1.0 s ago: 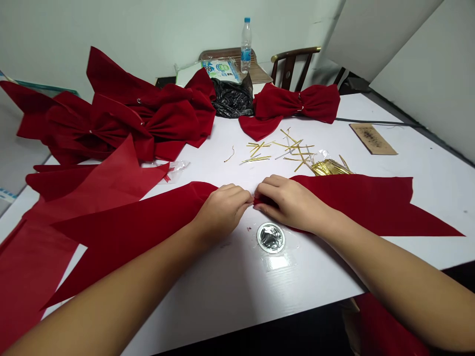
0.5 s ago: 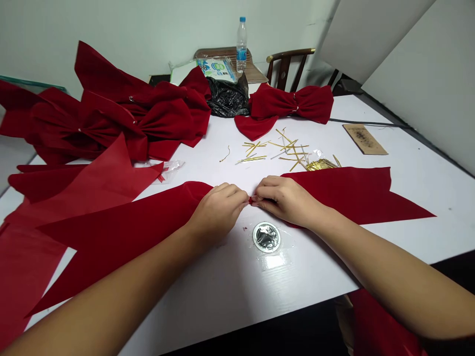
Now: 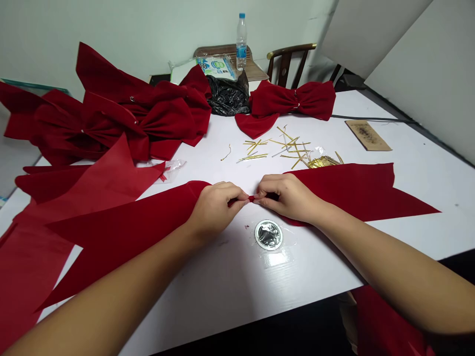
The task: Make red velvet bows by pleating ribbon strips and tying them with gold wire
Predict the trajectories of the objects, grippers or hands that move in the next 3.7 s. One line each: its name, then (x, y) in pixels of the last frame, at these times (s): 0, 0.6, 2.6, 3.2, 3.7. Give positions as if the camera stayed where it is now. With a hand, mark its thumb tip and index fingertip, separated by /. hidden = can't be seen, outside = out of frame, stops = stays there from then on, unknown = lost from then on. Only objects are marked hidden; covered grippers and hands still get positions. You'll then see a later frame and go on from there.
red velvet ribbon strip with notched ends: (251, 199) (251, 198) hidden (245, 213) (246, 213)
pleated red velvet bow: (83, 131) (83, 131) (83, 131) (71, 132) outside
left hand: (245, 199)/(247, 204) (244, 199)/(244, 207) (169, 157)/(177, 147) (75, 137)/(78, 121) outside

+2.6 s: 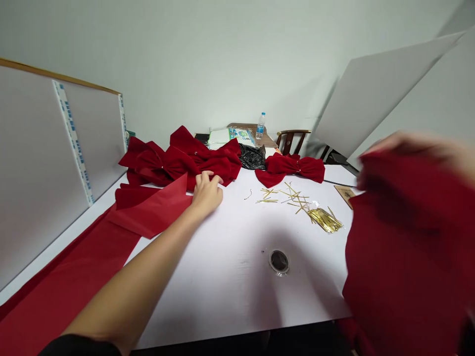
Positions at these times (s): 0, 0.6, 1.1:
pleated red velvet bow: (157, 165) (152, 165) (147, 121)
left hand: (218, 191)/(223, 185) (162, 170)/(167, 161) (160, 126)/(156, 124)

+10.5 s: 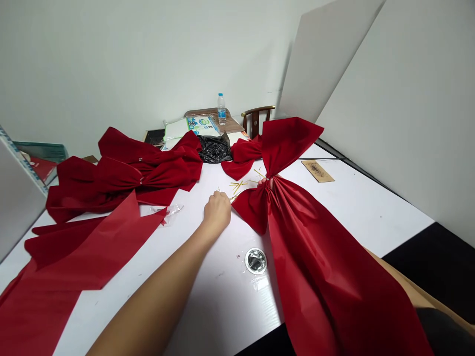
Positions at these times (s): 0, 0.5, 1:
gold wire twist tie: (232, 198) (255, 197) (258, 204)
left hand: (219, 208)/(225, 201) (242, 205)/(239, 211) (244, 217)/(242, 217)

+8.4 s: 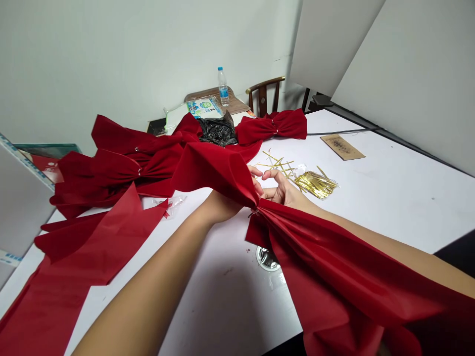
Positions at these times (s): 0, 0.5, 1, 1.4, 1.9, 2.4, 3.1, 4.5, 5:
red velvet ribbon strip with notched ends: (315, 255) (317, 246) (317, 243) (315, 243) (313, 238) (305, 230) (303, 229) (305, 231) (302, 234)
pleated red velvet bow: (243, 190) (250, 177) (258, 174) (259, 176) (258, 177) (258, 176) (258, 177) (263, 173) (259, 176)
gold wire twist tie: (253, 211) (255, 195) (263, 190) (262, 191) (261, 192) (258, 189) (260, 190) (265, 187) (262, 190)
left hand: (257, 194)/(258, 197) (252, 190)/(255, 194) (258, 186)/(261, 187) (258, 188)/(259, 189) (261, 189)/(258, 191) (256, 190)/(256, 189) (259, 189)/(260, 192) stops
right hand: (262, 209)/(264, 182) (263, 198)/(265, 182) (262, 194)/(261, 178) (263, 196)/(264, 185) (260, 192)/(264, 190) (261, 195)/(263, 190) (260, 197)/(266, 192) unknown

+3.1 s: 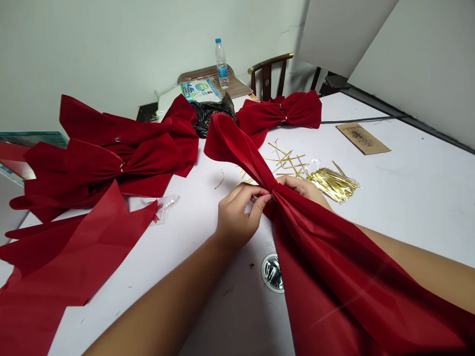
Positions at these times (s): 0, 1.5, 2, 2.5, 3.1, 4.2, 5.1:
red velvet ribbon strip with notched ends: (325, 249) (331, 257) (326, 259) (325, 261) (328, 276) (325, 265) (331, 265)
pleated red velvet bow: (266, 178) (274, 175) (268, 178) (266, 179) (267, 196) (269, 182) (270, 178)
left hand: (267, 193)/(268, 197) (267, 199)/(274, 196) (265, 200)/(270, 197) (265, 198)/(268, 201) (276, 192)/(266, 209) (266, 198)/(268, 201) (266, 200)/(271, 196)

